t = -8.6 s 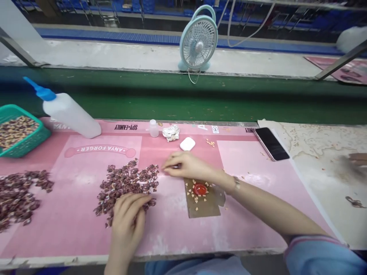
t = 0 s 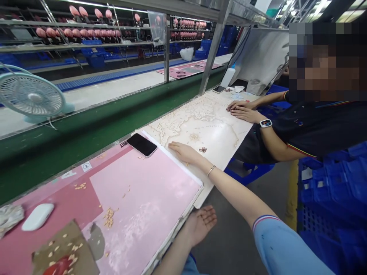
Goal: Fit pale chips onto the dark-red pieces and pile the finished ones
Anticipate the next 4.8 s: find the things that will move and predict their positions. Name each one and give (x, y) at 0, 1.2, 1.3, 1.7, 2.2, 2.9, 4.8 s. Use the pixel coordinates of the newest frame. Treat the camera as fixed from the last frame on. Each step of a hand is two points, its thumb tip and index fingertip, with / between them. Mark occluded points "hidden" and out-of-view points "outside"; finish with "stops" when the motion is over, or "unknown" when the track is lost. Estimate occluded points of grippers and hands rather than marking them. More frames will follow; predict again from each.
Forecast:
bunch of pale chips: hidden hidden hidden hidden hidden (113, 213) (109, 219)
left hand: (207, 211)/(210, 209) (205, 191)/(212, 184) (205, 190)/(212, 184) (205, 192)/(211, 183) (207, 239)/outside (102, 200)/(114, 203) outside
right hand: (176, 151)/(167, 148) (197, 179)/(189, 173) (200, 178)/(192, 174) (214, 202)/(206, 199) (220, 194)/(217, 195) (152, 201)/(147, 202) (113, 227)/(114, 227)

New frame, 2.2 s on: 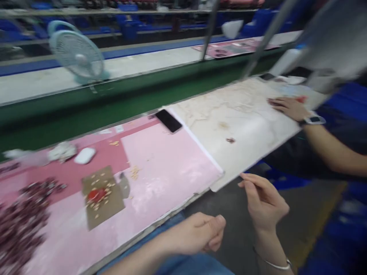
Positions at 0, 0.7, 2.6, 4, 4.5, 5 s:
dark-red piece: hidden hidden (14, 267) (50, 253) (57, 249) (31, 261)
pale chip: hidden hidden hidden (46, 243) (60, 239) hidden
left hand: (222, 213)/(208, 237) (133, 156)/(140, 162) (23, 268)/(17, 255) (58, 242)/(63, 244) (62, 242)/(66, 242) (41, 253)/(46, 249)
right hand: (244, 181)/(240, 181) (172, 169)/(167, 170) (136, 181)/(136, 181) (62, 234)/(40, 242) (68, 232)/(57, 242) (99, 210)/(91, 215)

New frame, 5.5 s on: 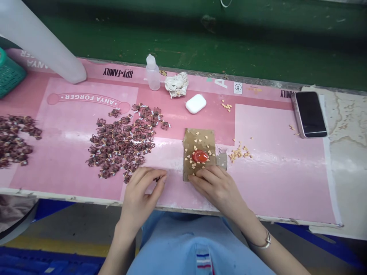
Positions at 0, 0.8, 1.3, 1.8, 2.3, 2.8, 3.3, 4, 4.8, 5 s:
dark-red piece: (158, 179) (173, 184) (183, 187) (177, 181) (177, 181) (181, 184) (183, 192) (281, 159) (317, 168) (317, 168)
pale chip: hidden (191, 197) (211, 166) (207, 159) (207, 161) (187, 183) hidden hidden hidden hidden
left hand: (160, 176)/(166, 177) (190, 193)/(191, 204) (187, 189)/(189, 184) (177, 181)/(183, 180) (177, 182)/(174, 182) (176, 187)/(176, 184) (177, 193)/(179, 195) (172, 131)/(164, 111) (161, 153)/(164, 146) (162, 153)/(168, 150)
right hand: (193, 177)/(191, 180) (196, 195)/(188, 194) (211, 166)/(205, 166) (213, 159)/(204, 156) (212, 162)/(203, 160) (189, 179)/(183, 181) (187, 191)/(182, 190) (280, 164)/(278, 159) (257, 156)/(248, 152) (254, 154)/(245, 155)

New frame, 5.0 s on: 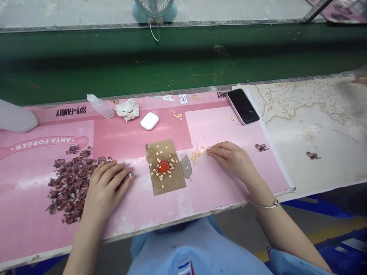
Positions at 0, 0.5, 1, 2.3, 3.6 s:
dark-red piece: hidden (126, 192) (156, 217) (153, 209) (145, 206)
pale chip: hidden hidden hidden (168, 167) (154, 201)
left hand: (128, 176)/(133, 171) (122, 188)/(127, 182) (154, 206)/(155, 209) (152, 205)/(153, 201) (151, 206)/(149, 196)
right hand: (210, 152)/(206, 154) (197, 166)/(194, 168) (161, 202)/(146, 211) (176, 166)/(167, 168) (157, 197)/(147, 201)

